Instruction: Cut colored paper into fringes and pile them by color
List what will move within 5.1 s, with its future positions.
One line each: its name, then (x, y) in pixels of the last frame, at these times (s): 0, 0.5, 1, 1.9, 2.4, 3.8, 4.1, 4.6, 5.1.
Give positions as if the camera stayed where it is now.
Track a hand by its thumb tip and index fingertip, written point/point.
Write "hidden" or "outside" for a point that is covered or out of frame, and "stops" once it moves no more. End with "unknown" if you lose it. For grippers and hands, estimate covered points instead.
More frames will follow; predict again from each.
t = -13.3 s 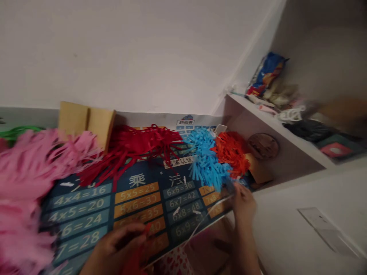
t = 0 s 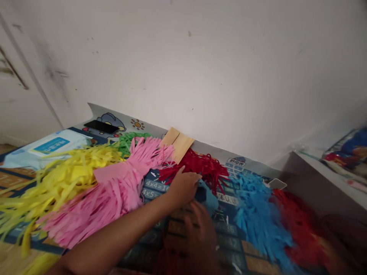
blue fringed paper sheet: (205, 196) (177, 192) (206, 232) (199, 219) (199, 219) (204, 212) (201, 213) (204, 214) (198, 214)
left hand: (196, 181)/(201, 178) (173, 210)/(183, 202) (193, 248)/(196, 234) (186, 223)/(188, 224) (189, 209)/(188, 212) (193, 215)/(191, 217) (191, 217)/(191, 218) (191, 216)/(189, 220) (187, 214)/(187, 218)

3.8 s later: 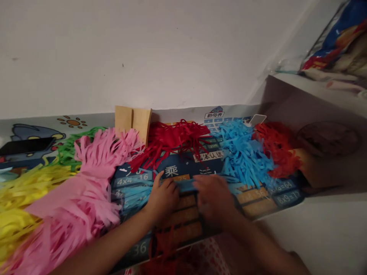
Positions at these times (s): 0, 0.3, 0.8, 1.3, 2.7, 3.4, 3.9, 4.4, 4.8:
left hand: (178, 191)/(178, 194) (177, 194)/(178, 194) (177, 194)/(177, 197) (173, 194)/(174, 197) (177, 191)/(178, 191) (169, 196)/(174, 197) (180, 197)/(183, 198) (175, 189)/(174, 196) (178, 197)/(184, 196)
right hand: (206, 190)/(197, 180) (275, 164)/(271, 151) (243, 171)/(234, 168) (196, 188)/(195, 192) (196, 189)/(195, 189) (198, 188)/(195, 189) (200, 189)/(199, 191) (201, 186)/(204, 188) (200, 189)/(199, 192)

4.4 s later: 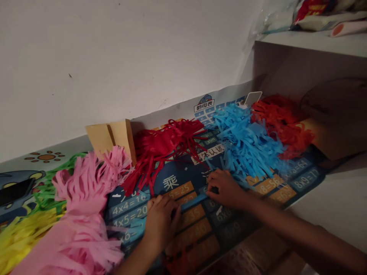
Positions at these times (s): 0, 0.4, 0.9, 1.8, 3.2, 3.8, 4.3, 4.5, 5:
blue fringed paper sheet: (193, 202) (194, 202) (192, 203) (196, 199) hidden outside outside outside outside
small twist tie: (209, 165) (209, 165) (209, 165) hidden (192, 165) (173, 256) (171, 269) (172, 261) (178, 258)
left hand: (177, 205)/(178, 212) (183, 213)/(190, 210) (181, 208)/(186, 209) (192, 208)/(194, 204) unknown
right hand: (207, 192)/(210, 193) (206, 197)/(205, 201) (199, 199)/(198, 201) (203, 198)/(204, 199) (198, 165)/(195, 164) (182, 238)/(186, 230) (185, 248)/(186, 249) (185, 245)/(185, 246) (185, 245)/(186, 241)

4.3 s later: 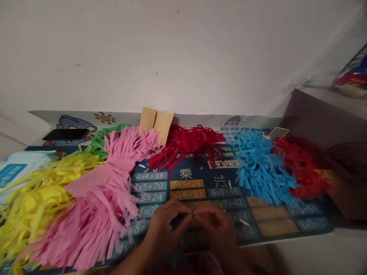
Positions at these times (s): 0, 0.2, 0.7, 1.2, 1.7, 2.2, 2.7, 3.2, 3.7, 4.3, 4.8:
blue fringed paper sheet: (180, 243) (181, 237) (186, 232) (188, 250) outside outside outside outside outside outside outside
right hand: (196, 216)/(197, 216) (197, 214)/(197, 215) (196, 215)/(197, 213) (201, 246)/(200, 241) outside outside (227, 267)/(221, 267) outside outside outside outside/(188, 271)

